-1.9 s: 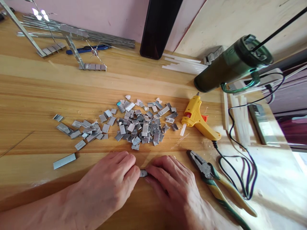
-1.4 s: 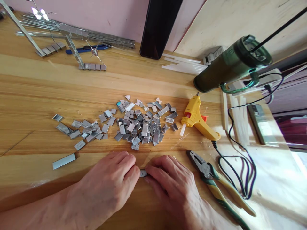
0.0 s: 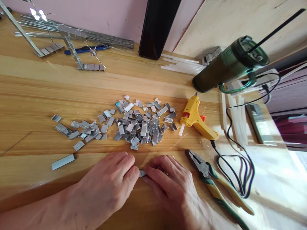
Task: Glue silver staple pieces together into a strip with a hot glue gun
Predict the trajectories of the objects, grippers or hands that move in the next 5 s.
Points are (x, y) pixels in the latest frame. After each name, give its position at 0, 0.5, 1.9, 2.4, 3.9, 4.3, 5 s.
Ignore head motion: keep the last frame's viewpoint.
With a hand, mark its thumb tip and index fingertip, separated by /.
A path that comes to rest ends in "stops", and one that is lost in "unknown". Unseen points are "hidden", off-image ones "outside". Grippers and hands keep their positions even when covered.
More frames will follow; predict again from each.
left hand: (126, 171)/(131, 182) (127, 170)/(131, 182) (126, 169)/(131, 181) (126, 168)/(131, 180) (124, 166)/(128, 174) stops
right hand: (149, 171)/(144, 175) (148, 172)/(144, 176) (150, 171)/(144, 176) (150, 171)/(144, 176) (140, 172)/(142, 173) (143, 170)/(141, 171) (143, 171)/(141, 172)

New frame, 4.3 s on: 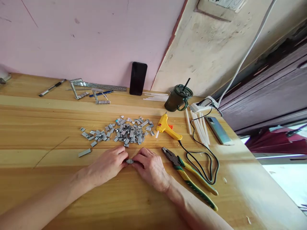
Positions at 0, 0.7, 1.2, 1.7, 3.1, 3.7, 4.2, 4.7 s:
left hand: (123, 160)/(123, 165) (124, 160)/(123, 165) (123, 161)/(124, 165) (124, 160)/(124, 165) (123, 164)/(126, 161) (122, 162)/(124, 165) (123, 155)/(124, 157) (113, 150)/(112, 160)
right hand: (133, 163)/(132, 164) (134, 164)/(132, 164) (133, 162)/(132, 164) (133, 161)/(132, 163) (134, 163)/(132, 163) (133, 163)/(131, 160) (151, 155)/(150, 164) unknown

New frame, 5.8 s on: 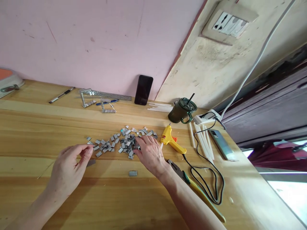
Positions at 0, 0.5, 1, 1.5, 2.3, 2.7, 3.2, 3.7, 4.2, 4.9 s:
small silver staple piece: hidden hidden hidden (122, 144) (128, 152) (131, 153) (134, 160) (134, 164) (134, 165) (125, 172)
left hand: (91, 149)/(92, 149) (93, 149)/(94, 149) (115, 150)/(123, 149) (122, 144)/(124, 143) (130, 153)/(130, 149) (129, 154)/(130, 151) (135, 162)/(132, 163) (136, 165)/(138, 161) (136, 167)/(136, 163) (123, 170)/(127, 168)
right hand: (137, 149)/(135, 142) (148, 136)/(142, 136) (144, 136)/(138, 136) (142, 136)/(137, 135) (142, 136)/(137, 137) (141, 139)/(137, 137) (138, 157)/(137, 162) (140, 159)/(139, 164) (139, 163)/(136, 168) (165, 158)/(161, 159)

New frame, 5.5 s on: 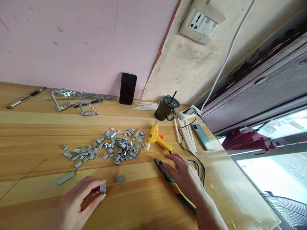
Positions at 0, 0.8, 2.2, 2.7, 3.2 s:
yellow hot glue gun: (155, 136) (161, 138) (171, 156) hidden hidden
left hand: (108, 192)/(107, 185) (100, 188)/(102, 181) (62, 173)/(68, 174) (76, 166)/(82, 167) (95, 151)/(95, 152)
right hand: (165, 160)/(163, 156) (161, 145)/(159, 133) (177, 155)/(162, 160) unknown

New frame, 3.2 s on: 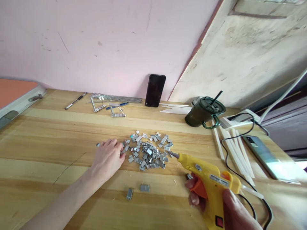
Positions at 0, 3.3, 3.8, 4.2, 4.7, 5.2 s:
left hand: (121, 151)/(122, 153) (128, 200)/(130, 195) (128, 199)/(129, 194) (128, 199)/(129, 193) (128, 202)/(129, 195) (128, 199)/(127, 194)

